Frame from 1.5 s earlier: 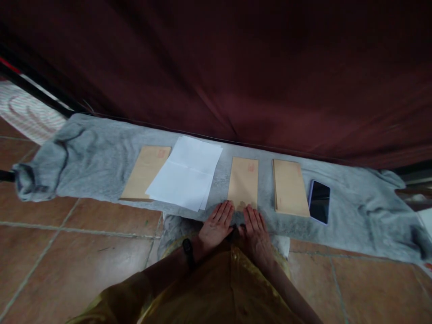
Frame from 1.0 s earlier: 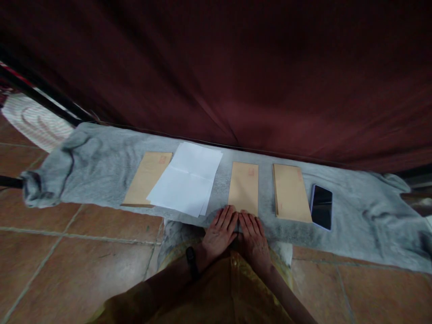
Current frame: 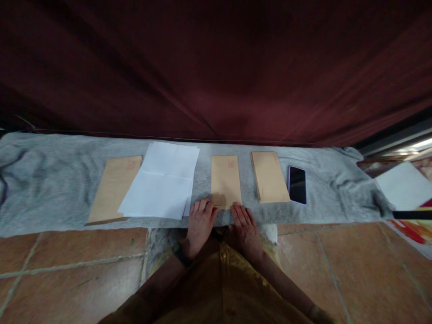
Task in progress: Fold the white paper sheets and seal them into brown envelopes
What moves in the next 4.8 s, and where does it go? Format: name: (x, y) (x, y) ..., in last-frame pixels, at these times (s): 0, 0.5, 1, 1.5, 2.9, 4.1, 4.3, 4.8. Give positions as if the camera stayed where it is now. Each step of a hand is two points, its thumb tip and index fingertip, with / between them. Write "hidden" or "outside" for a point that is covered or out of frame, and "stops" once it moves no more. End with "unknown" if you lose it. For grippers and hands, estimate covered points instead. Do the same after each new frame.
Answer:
brown envelope: (226, 181) (226, 181) (226, 181) (227, 178) (227, 178) (237, 181) (234, 180) (233, 171)
left hand: (215, 209)/(215, 207) (214, 205)/(210, 201) (216, 205)/(211, 199) (216, 205)/(213, 201) (220, 202)/(218, 199) (220, 216)/(227, 203) (218, 216)/(226, 204) (221, 198)/(225, 197)
right hand: (233, 225)/(232, 208) (232, 225)/(232, 208) (232, 225)/(231, 207) (231, 224)/(231, 208) (226, 210)/(223, 210) (248, 204)/(252, 201) (247, 203)/(250, 203) (251, 202)/(246, 197)

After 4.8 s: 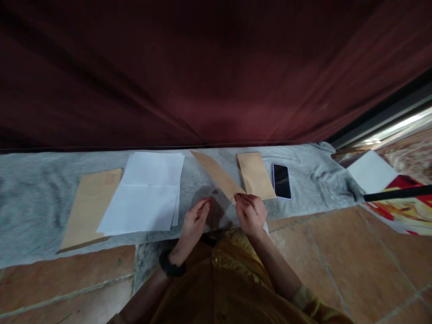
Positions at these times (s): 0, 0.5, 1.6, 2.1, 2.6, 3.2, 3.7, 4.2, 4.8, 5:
brown envelope: (217, 176) (215, 187) (214, 187) (214, 187) (214, 186) (214, 187) (214, 188) (218, 188) (223, 185) (221, 185)
right hand: (237, 205)/(232, 200) (214, 227)/(211, 218) (231, 225)/(224, 213) (215, 234)/(209, 218) (218, 231)/(211, 216) (223, 227)/(217, 213) (219, 225)/(213, 212) (225, 216)/(217, 202) (238, 202)/(231, 202) (234, 204)/(229, 207)

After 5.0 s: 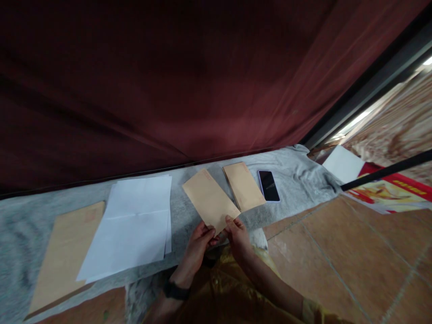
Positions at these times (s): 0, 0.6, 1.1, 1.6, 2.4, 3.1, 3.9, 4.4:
brown envelope: (211, 201) (210, 203) (225, 191) (243, 185) stops
left hand: (219, 230)/(217, 223) (213, 230)/(208, 225) (228, 218)/(225, 212) (244, 209)/(240, 199) (243, 210)/(236, 194) (239, 212)/(242, 206) (119, 241)/(82, 245) (116, 243)/(96, 244)
right hand: (227, 217)/(222, 221) (229, 218)/(228, 222) (248, 208)/(244, 207) (265, 199)/(263, 198) (263, 199)/(262, 199) (262, 199)/(261, 199) (207, 233)/(203, 231) (201, 239)/(196, 236)

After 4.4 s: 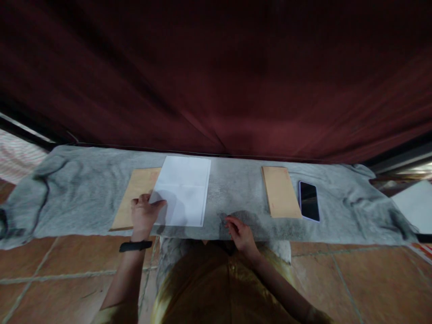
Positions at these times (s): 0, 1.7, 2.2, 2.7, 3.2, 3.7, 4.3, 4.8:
white paper sheet: (180, 188) (238, 195) (237, 196) (237, 194) (235, 194) (236, 194) (237, 197) (240, 205)
left hand: (164, 202)/(152, 197) (220, 210)/(217, 202) (219, 209)/(219, 198) (238, 210)/(243, 194) (233, 208)/(231, 192) (225, 212)/(220, 195) (222, 233)/(231, 222) (219, 226)/(227, 216)
right hand: (229, 225)/(224, 221) (262, 219)/(262, 214) (261, 226)/(261, 217) (245, 208)/(243, 194) (241, 206)/(243, 192) (251, 221)/(254, 205) (262, 232)/(262, 221) (267, 229)/(266, 215)

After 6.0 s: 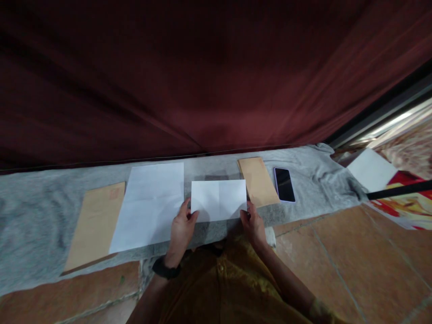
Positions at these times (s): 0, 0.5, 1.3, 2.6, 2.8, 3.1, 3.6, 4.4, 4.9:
left hand: (197, 211)/(190, 199) (196, 213)/(190, 200) (196, 213)/(192, 201) (218, 209)/(219, 193) (219, 210)/(220, 193) (213, 207)/(212, 192) (207, 204)/(200, 190) (222, 205)/(222, 191) (210, 207)/(201, 193)
right hand: (243, 212)/(244, 204) (241, 218)/(240, 203) (222, 225)/(218, 211) (218, 204)/(216, 192) (214, 204)/(213, 191) (217, 204)/(216, 192) (224, 206)/(227, 191) (227, 208)/(229, 193) (229, 210)/(232, 195)

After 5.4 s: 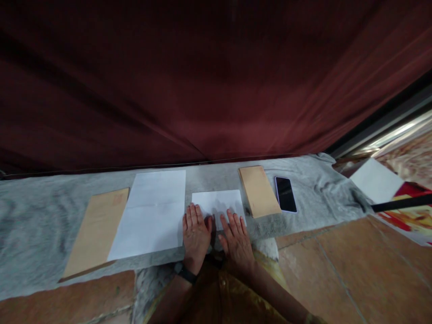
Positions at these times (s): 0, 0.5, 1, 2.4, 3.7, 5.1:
left hand: (209, 219)/(198, 205) (199, 216)/(194, 205) (203, 214)/(198, 204) (197, 216)/(189, 200) (215, 212)/(219, 199) (212, 209)/(208, 195)
right hand: (222, 236)/(221, 218) (220, 238)/(218, 222) (221, 234)/(220, 216) (224, 234)/(216, 237) (227, 208)/(220, 199) (219, 208)/(219, 196)

